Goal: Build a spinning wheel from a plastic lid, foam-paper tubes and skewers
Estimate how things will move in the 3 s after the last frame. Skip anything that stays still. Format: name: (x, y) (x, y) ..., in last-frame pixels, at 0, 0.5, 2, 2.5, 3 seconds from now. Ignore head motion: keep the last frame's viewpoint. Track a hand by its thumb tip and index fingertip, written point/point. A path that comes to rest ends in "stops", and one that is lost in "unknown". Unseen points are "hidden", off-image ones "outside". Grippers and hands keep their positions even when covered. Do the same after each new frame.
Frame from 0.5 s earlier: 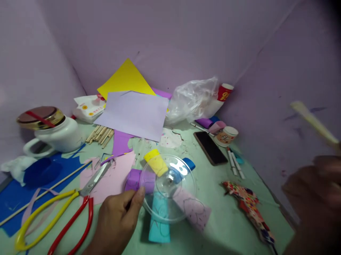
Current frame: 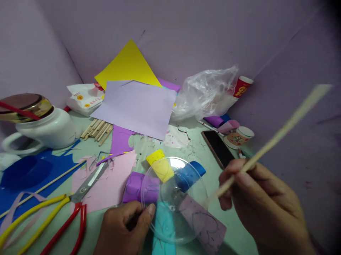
long wooden skewer: (261, 152) (257, 191) (220, 202) (227, 200) (234, 196)
right hand: (233, 173)/(224, 172) (220, 190)/(211, 195) (192, 198)/(193, 207) (185, 192)/(186, 200) (196, 196)/(191, 201)

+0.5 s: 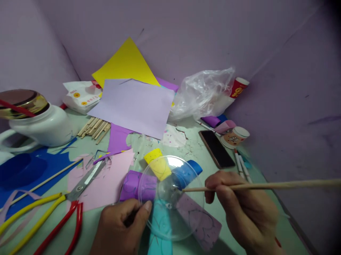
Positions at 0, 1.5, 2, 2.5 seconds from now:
long wooden skewer: (250, 186) (216, 198) (222, 196) (229, 193)
right hand: (216, 187)/(207, 191) (189, 194)/(190, 203) (182, 188)/(183, 197) (192, 193)/(188, 198)

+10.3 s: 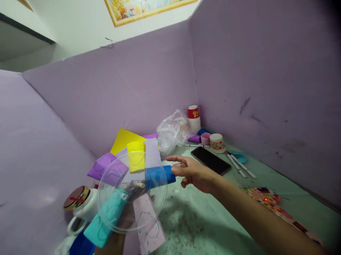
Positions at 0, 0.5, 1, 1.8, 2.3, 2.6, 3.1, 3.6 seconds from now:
clear plastic lid wheel with colored foam tubes: (132, 190) (143, 188) (141, 193) (163, 174) (161, 168) (162, 168) (166, 167) (166, 175)
long wooden skewer: hidden (151, 175) (150, 179) (153, 173) (156, 167) (155, 169) (157, 167) (154, 178)
right hand: (170, 172)/(166, 160) (168, 173)/(166, 163) (170, 175)/(166, 171) (179, 166)/(181, 171) (180, 156)/(181, 151) (181, 156)/(181, 152) (177, 159)/(178, 156) (176, 153)/(188, 168)

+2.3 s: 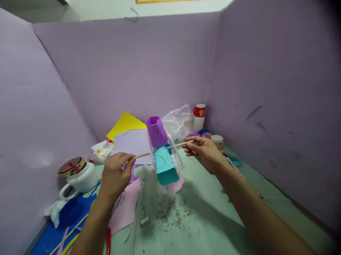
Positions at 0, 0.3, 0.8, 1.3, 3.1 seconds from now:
clear plastic lid wheel with colored foam tubes: (164, 152) (165, 152) (169, 152) (168, 159) (168, 150)
long wooden skewer: (159, 150) (158, 152) (160, 151) (155, 160) (156, 153)
left hand: (135, 158)/(137, 159) (135, 158)/(136, 158) (135, 158)/(136, 161) (137, 156)/(128, 174) (130, 153)/(130, 165)
right hand: (185, 144)/(185, 140) (185, 145)/(185, 142) (182, 146)/(182, 145) (181, 141)/(189, 157) (184, 146)/(184, 148)

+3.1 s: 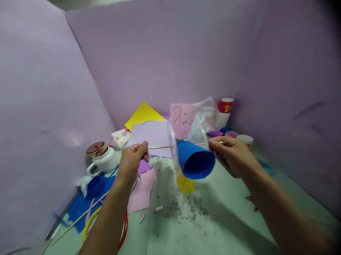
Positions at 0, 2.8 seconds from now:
clear plastic lid wheel with colored foam tubes: (189, 145) (184, 156)
long wooden skewer: (175, 147) (181, 148)
left hand: (149, 143)/(148, 155) (126, 164)/(126, 168)
right hand: (208, 142)/(206, 145) (192, 181)/(189, 178)

